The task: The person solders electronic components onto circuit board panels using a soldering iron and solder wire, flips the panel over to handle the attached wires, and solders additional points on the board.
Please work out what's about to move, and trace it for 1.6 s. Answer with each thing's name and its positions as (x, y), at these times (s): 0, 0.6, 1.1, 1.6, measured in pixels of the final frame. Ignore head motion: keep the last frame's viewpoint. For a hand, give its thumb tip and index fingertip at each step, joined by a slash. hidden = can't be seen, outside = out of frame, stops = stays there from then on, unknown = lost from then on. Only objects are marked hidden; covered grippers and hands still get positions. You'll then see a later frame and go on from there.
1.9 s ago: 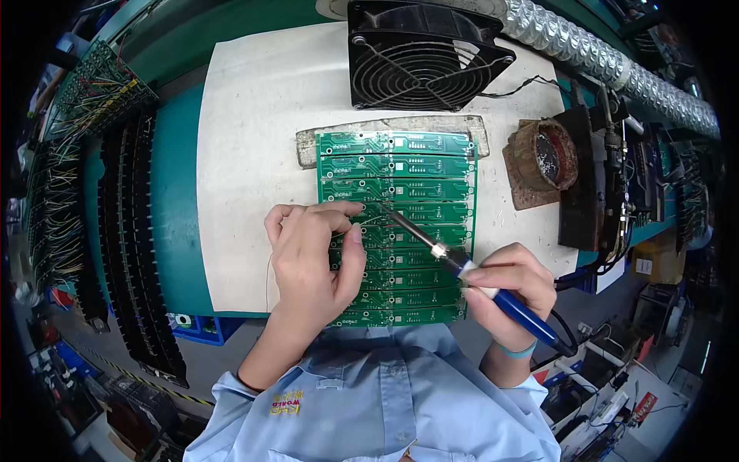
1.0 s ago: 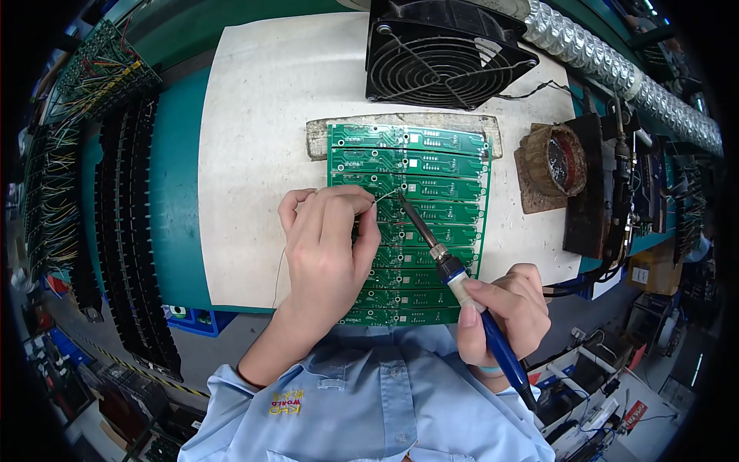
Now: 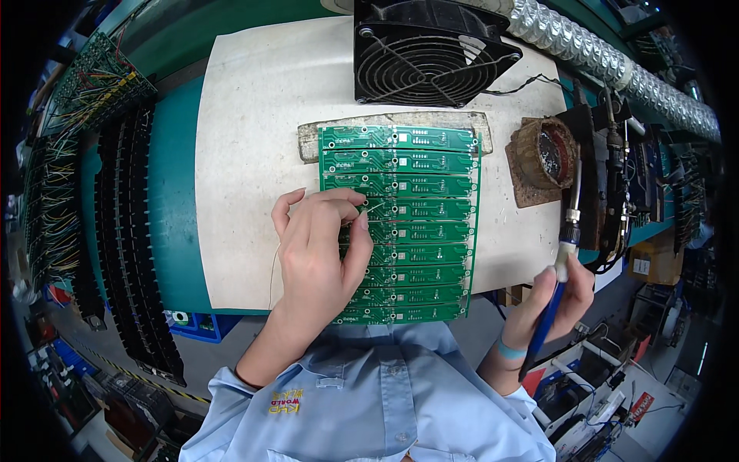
blue-handled soldering iron: (565, 259) (459, 278) (452, 274) (544, 244)
thin solder wire: (358, 214) (359, 198) (362, 200) (352, 197)
right hand: (544, 270)/(565, 256) (449, 292)/(457, 278) (446, 285)/(451, 276) (522, 252)/(539, 237)

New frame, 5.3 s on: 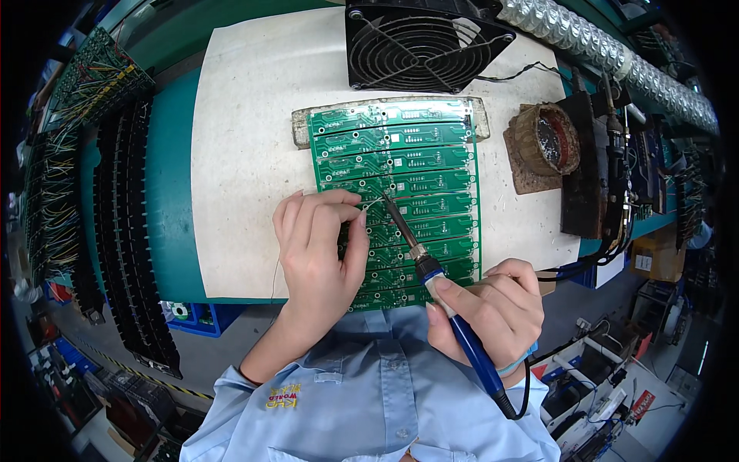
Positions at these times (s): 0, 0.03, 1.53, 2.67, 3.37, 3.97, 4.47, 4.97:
green circuit board panel with colored wires: (397, 204) (397, 204) (397, 204) (397, 204) (397, 204) (401, 207) (487, 343) (470, 366)
blue-handled soldering iron: (440, 289) (440, 289) (448, 290) (452, 290) (557, 239) (513, 215) (612, 271) (565, 262)
thin solder wire: (358, 207) (359, 207) (363, 209) (364, 208) (361, 209) (302, 215) (308, 260) (320, 320)
left hand: (357, 222)/(359, 216) (356, 221)/(359, 215) (361, 221)/(363, 212) (361, 220)/(363, 211) (359, 221)/(359, 212) (320, 219)/(311, 201) (358, 343)/(352, 315) (406, 358)/(432, 350)
right hand: (436, 296)/(439, 282) (436, 296)/(439, 281) (444, 298)/(451, 282) (442, 298)/(452, 281) (525, 242)/(552, 222) (479, 232)/(492, 226) (532, 301)/(585, 290) (515, 302)/(550, 275)

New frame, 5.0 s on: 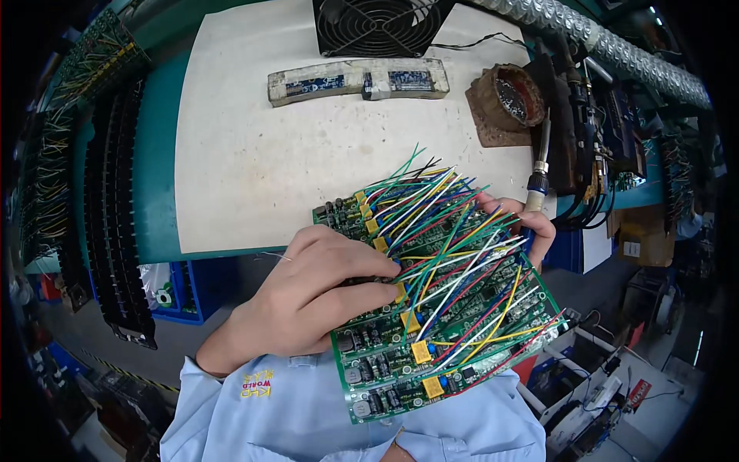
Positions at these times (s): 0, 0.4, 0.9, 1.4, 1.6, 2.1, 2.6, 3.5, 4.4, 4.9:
green circuit board panel with colored wires: (433, 295) (426, 282) (426, 288) (420, 283) (430, 292) (351, 192) (360, 204) (446, 306) (443, 299) (451, 306)
blue-handled soldering iron: (535, 203) (533, 207) (539, 210) (541, 209) (554, 190) (579, 175) (589, 194) (580, 200) (623, 284) (621, 270)
thin solder wire: (279, 256) (306, 257) (304, 274) (299, 274) (281, 255) hidden hidden (304, 245) (269, 283) (288, 286)
left hand: (370, 303)/(395, 289) (388, 310)/(411, 293) (393, 318)/(417, 294) (385, 318)/(410, 292) (372, 303)/(406, 275) (291, 231)/(315, 162) (295, 220)/(324, 160) (410, 327)/(432, 305) (380, 350)/(388, 351) (405, 342)/(418, 341)
right hand: (486, 248)/(521, 218) (495, 252)/(529, 221) (495, 259)/(541, 228) (485, 260)/(540, 227) (495, 251)/(556, 216) (493, 216)/(564, 184) (502, 232)/(576, 210) (544, 257)/(582, 236) (566, 333)/(612, 325) (557, 327)/(606, 315)

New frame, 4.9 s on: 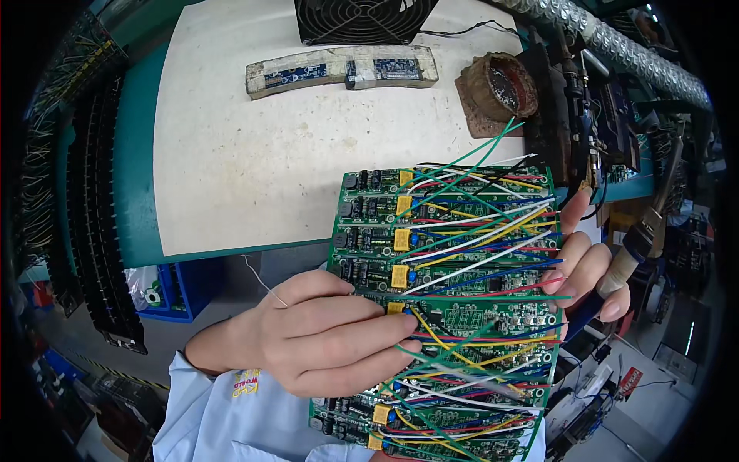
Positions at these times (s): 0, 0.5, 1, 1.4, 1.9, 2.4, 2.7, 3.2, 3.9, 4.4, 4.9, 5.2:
green circuit board panel with colored wires: (441, 310) (442, 302) (433, 294) (435, 294) (429, 302) (424, 303) (424, 303) (427, 297) (426, 297) (426, 297) (453, 283) (411, 184)
blue-handled soldering iron: (618, 273) (607, 246) (598, 232) (598, 240) (593, 260) (594, 250) (593, 252) (593, 256) (589, 253) (588, 256) (597, 183) (594, 173)
thin solder wire: (270, 291) (279, 286) (269, 278) (275, 266) (290, 256) (286, 256) (284, 256) (277, 259) (280, 257) (282, 256) (286, 241) hidden
left hand: (394, 345)/(407, 344) (402, 324)/(415, 325) (377, 307)/(393, 296) (351, 327)/(377, 311) (376, 305)/(386, 293) (357, 306)/(362, 295) (365, 314)/(375, 309) (366, 317)/(376, 312) (374, 315)/(371, 302) (342, 315)/(360, 314) (361, 302)/(407, 263) (323, 255)/(330, 177)
right hand: (551, 329)/(601, 317) (528, 312)/(597, 293) (545, 286)/(588, 274) (521, 296)/(581, 280) (498, 314)/(569, 307) (512, 305)/(582, 288) (502, 314)/(577, 291) (500, 311)/(572, 301) (518, 302)/(580, 290) (505, 311)/(572, 295) (527, 237)/(586, 211) (520, 200)/(577, 186)

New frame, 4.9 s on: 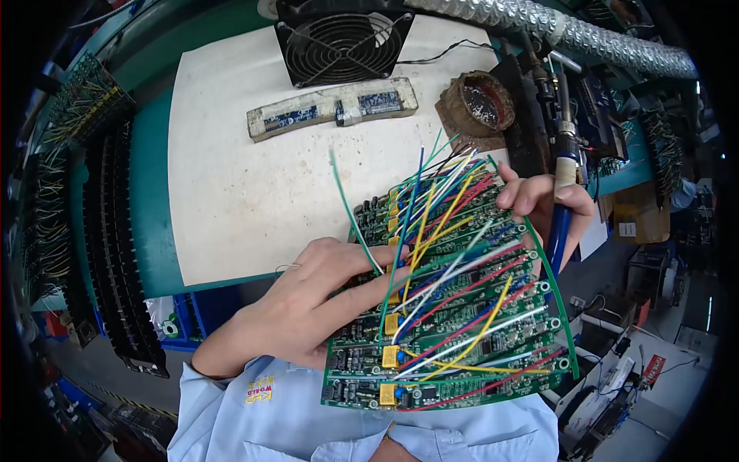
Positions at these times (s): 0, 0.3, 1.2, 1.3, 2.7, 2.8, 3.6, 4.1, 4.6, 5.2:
green circuit board panel with colored wires: (441, 289) (389, 206) (331, 197) (330, 196) hidden hidden (327, 195) stops
blue-handled soldering iron: (565, 177) (559, 168) (442, 298) (431, 303) (405, 298) (405, 298) (403, 298) hidden hidden (484, 186)
left hand: (364, 314)/(400, 276) (321, 273)/(321, 208) (294, 191)/(304, 172) (294, 192)/(301, 171) unknown
right hand: (505, 239)/(558, 205) (491, 207)/(544, 184) (428, 309)/(435, 278) (415, 314)/(418, 288) (388, 306)/(388, 288) stops

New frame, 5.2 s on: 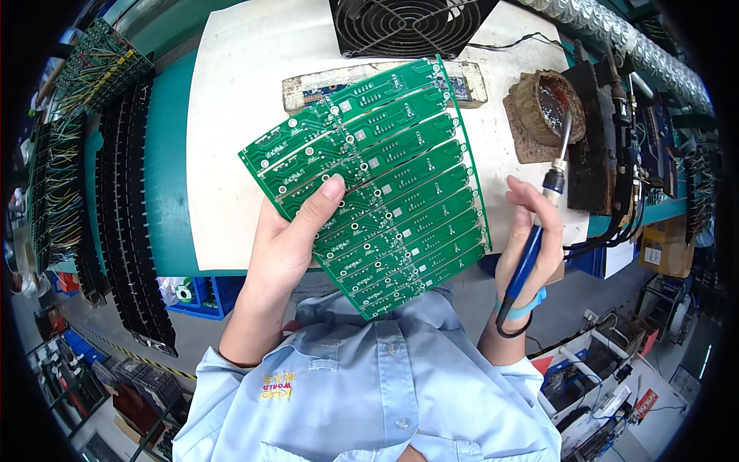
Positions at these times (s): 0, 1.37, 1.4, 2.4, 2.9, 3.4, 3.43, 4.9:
green circuit board panel with colored wires: (379, 191) (399, 168) (399, 168) (394, 157) stops
blue-handled soldering iron: (547, 206) (529, 199) (519, 198) (629, 273) (679, 230) (680, 274) (676, 275) (473, 287)
thin solder wire: hidden hidden hidden (285, 223) (254, 200) (276, 214) (284, 218) (335, 211)
left hand: (333, 184)/(336, 156) (308, 212)/(308, 207) (312, 214)/(311, 208) (288, 227)/(289, 219) (245, 210)/(250, 209) (287, 224)/(282, 220) (295, 227)/(290, 223) (338, 214)/(331, 216)
right hand: (515, 208)/(523, 187) (503, 205)/(521, 191) (495, 208)/(513, 193) (627, 283)/(638, 262) (686, 240)/(681, 231) (679, 269)/(676, 260) (673, 276)/(669, 262) (456, 299)/(460, 284)

